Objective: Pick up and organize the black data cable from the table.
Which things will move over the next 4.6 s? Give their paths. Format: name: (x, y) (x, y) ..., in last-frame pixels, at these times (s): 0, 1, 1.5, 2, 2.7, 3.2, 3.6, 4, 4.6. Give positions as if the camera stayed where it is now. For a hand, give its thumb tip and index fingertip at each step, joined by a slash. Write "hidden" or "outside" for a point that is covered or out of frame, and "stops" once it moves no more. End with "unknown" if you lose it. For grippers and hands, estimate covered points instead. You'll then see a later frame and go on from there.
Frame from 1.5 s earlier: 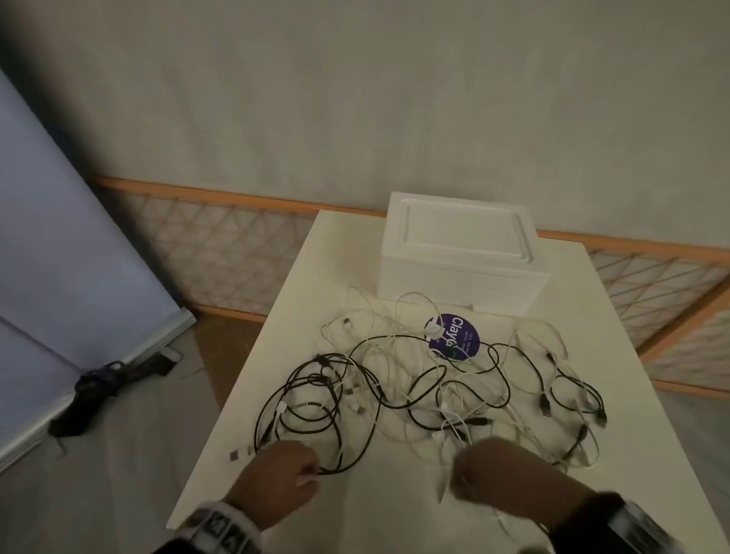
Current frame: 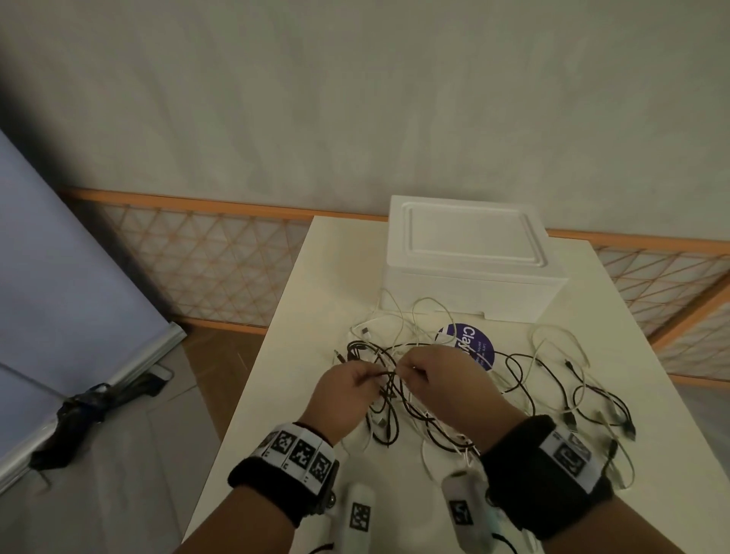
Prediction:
black data cable: (387, 375) (404, 351) (387, 367) (401, 343) (408, 352) (387, 334) (410, 323) (402, 285) (443, 346)
left hand: (380, 375)/(391, 375) (372, 370)/(376, 377) (364, 330)/(377, 329) (402, 342)/(408, 338) (407, 325)/(408, 327) (328, 287)/(338, 293) (409, 327)/(426, 311) (357, 253)/(363, 253) (421, 360)/(423, 361)
right hand: (397, 363)/(398, 373) (441, 348)/(439, 362) (403, 381)/(392, 367) (401, 352)/(405, 364) (412, 345)/(419, 364) (440, 364)/(440, 373) (415, 328)/(421, 339) (423, 374)/(428, 383) (442, 338)/(442, 348)

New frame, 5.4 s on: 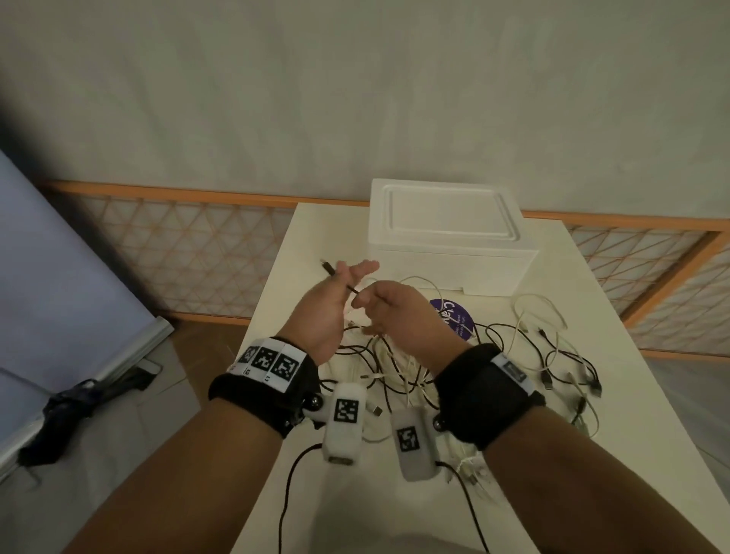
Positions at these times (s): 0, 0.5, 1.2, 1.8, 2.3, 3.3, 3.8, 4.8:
black data cable: (350, 289) (399, 328) (441, 320) (450, 301) (502, 331) (472, 425) (484, 411) (429, 396)
white data cable: hidden hidden hidden hidden hidden hidden (302, 394) (361, 318)
left hand: (343, 258)/(379, 265) (365, 290)/(372, 312) (410, 307)/(413, 290) (331, 313)/(341, 318) (403, 297)/(410, 300) (301, 420)/(307, 428) (288, 438)/(293, 432) (340, 315)/(354, 314)
right hand: (360, 295)/(355, 307) (447, 322)/(435, 324) (493, 318)/(484, 326) (570, 300)/(562, 303) (632, 352)/(630, 342) (599, 369)/(629, 383) (321, 426)/(308, 430) (379, 339)/(382, 350)

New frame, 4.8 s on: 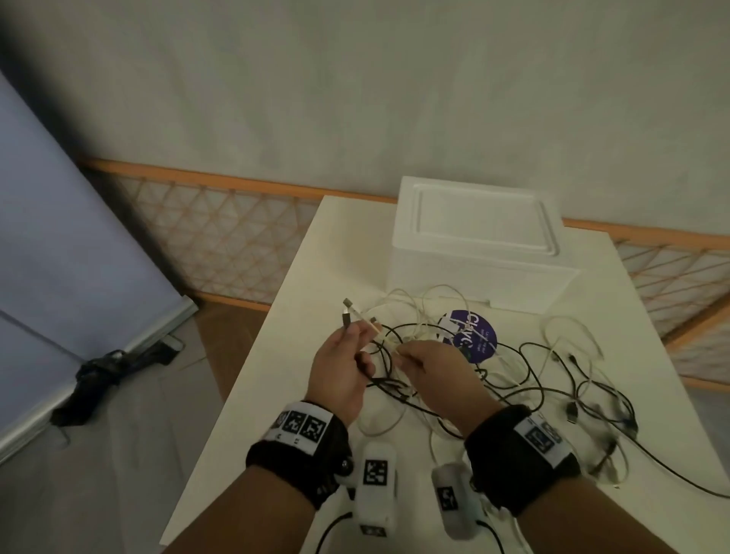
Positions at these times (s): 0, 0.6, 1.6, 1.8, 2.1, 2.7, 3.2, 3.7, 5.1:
black data cable: (443, 424) (427, 452) (429, 441) (428, 445) (438, 424) (433, 426) (451, 411) (443, 426) (431, 409)
white data cable: (376, 331) (415, 344) (410, 349) (417, 323) (437, 267) (401, 347) (469, 305) (404, 335) (408, 380)
left hand: (355, 326)/(370, 326) (405, 367)/(402, 379) (406, 358)/(411, 353) (395, 384)/(394, 380) (386, 343)/(391, 337) (392, 354)/(403, 352) (369, 336)/(374, 332) (348, 319)/(364, 350) (303, 307)/(303, 333)
right hand: (393, 355)/(396, 367) (411, 333)/(418, 334) (427, 373)/(419, 363) (437, 302)/(434, 298) (503, 310)/(502, 266) (399, 344)/(401, 338) (539, 279)/(535, 268) (438, 322)/(444, 342) (477, 390)/(474, 386)

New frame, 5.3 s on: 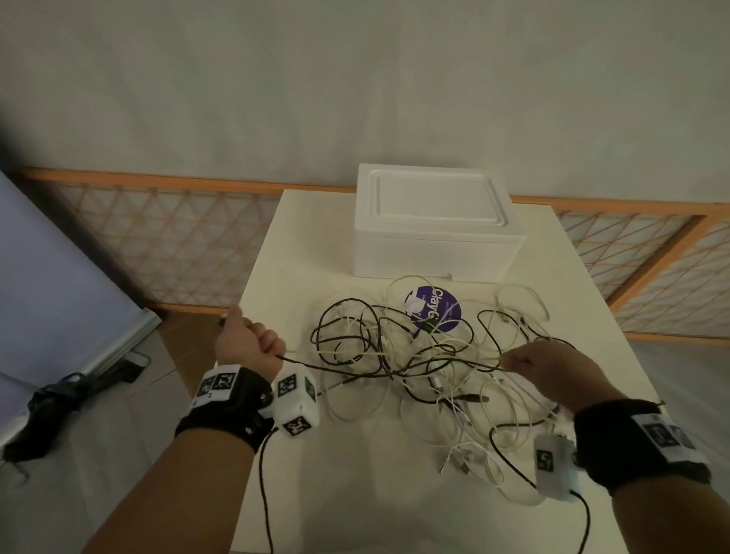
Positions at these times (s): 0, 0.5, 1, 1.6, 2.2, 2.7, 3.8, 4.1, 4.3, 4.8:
black data cable: (416, 368) (395, 354) (444, 357) (475, 340) (415, 366) (414, 357) (403, 446) (381, 463) (368, 467) (382, 469)
white data cable: (399, 363) (389, 352) (443, 351) (475, 337) (414, 363) (413, 362) hidden hidden hidden hidden
left hand: (239, 301)/(248, 328) (262, 289)/(278, 318) (403, 319)/(419, 335) (352, 310)/(345, 344) (415, 304)/(412, 314) (327, 320)/(336, 324) (288, 388)/(286, 396) (282, 397)/(275, 405) (279, 402)/(268, 410) (321, 387)/(336, 383)
right hand: (499, 365)/(499, 361) (441, 356)/(466, 371) (468, 354)/(479, 362) (595, 313)/(614, 329) (464, 356)/(456, 317) (437, 362)/(438, 369) (366, 400)/(356, 401) (357, 414)/(350, 409) (343, 388)/(330, 371) (357, 370)/(354, 370)

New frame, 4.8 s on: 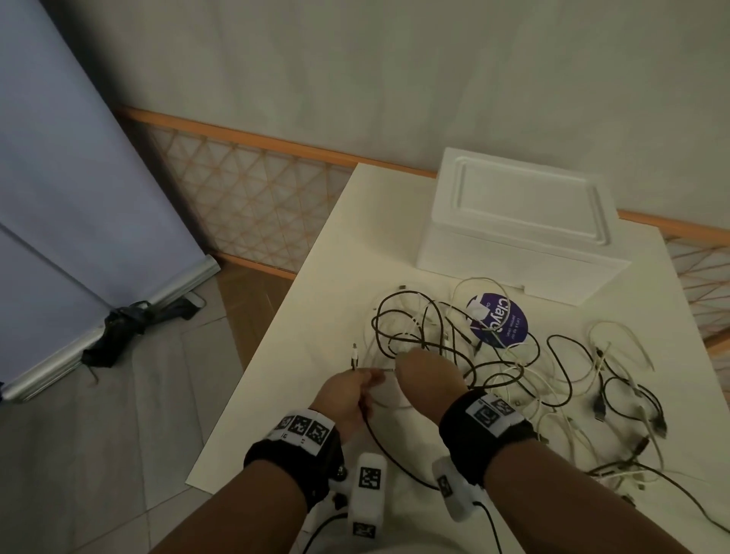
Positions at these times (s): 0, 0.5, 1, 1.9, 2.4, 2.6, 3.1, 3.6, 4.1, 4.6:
black data cable: (416, 477) (424, 478) (428, 459) (458, 429) (451, 404) (429, 414) (444, 476) (444, 462) (445, 420) (467, 485)
white data cable: (382, 370) (393, 370) (394, 336) (414, 331) (395, 335) (398, 351) (428, 341) (449, 343) (412, 320) (468, 313)
left hand: (367, 377)/(383, 377) (366, 368)/(378, 368) (368, 349)/(382, 348) (409, 311)/(425, 317) (353, 292)/(370, 312) (301, 274)/(304, 292) (432, 348)/(433, 353) (453, 349)/(453, 334) (358, 259)/(355, 256) (462, 311)/(462, 330)
right hand: (406, 369)/(402, 367) (425, 387)/(420, 379) (428, 356)/(418, 336) (422, 333)/(421, 332) (418, 360)/(433, 378) (456, 359)/(466, 372) (435, 350)/(440, 356) (449, 339)/(444, 341) (490, 345)/(484, 352) (466, 325)/(477, 323)

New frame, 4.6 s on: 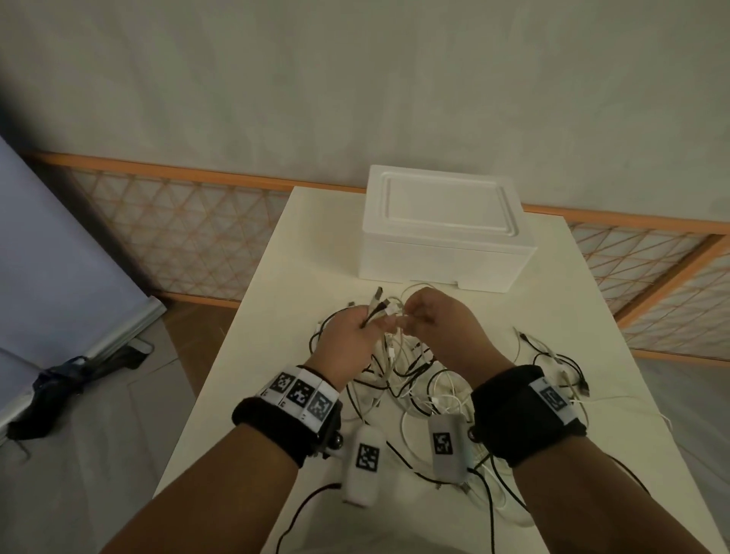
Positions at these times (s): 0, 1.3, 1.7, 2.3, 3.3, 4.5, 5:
black data cable: (413, 468) (441, 453) (435, 454) (367, 351) (463, 417) (441, 413) (420, 380)
white data cable: hidden hidden hidden (367, 348) (463, 398) hidden (417, 377)
white data cable: (397, 311) (425, 305) (432, 319) (368, 347) (463, 397) hidden (417, 377)
left hand: (391, 309)/(393, 327) (404, 277)/(410, 283) (366, 293)/(374, 305) (277, 265)/(278, 295) (346, 329)/(353, 334) (373, 308)/(391, 338) (298, 340)/(309, 354)
right hand: (398, 322)/(407, 318) (445, 336)/(454, 350) (518, 332)/(522, 334) (414, 351)/(411, 359) (629, 378)/(625, 355) (387, 341)/(392, 356) (474, 374)/(485, 361)

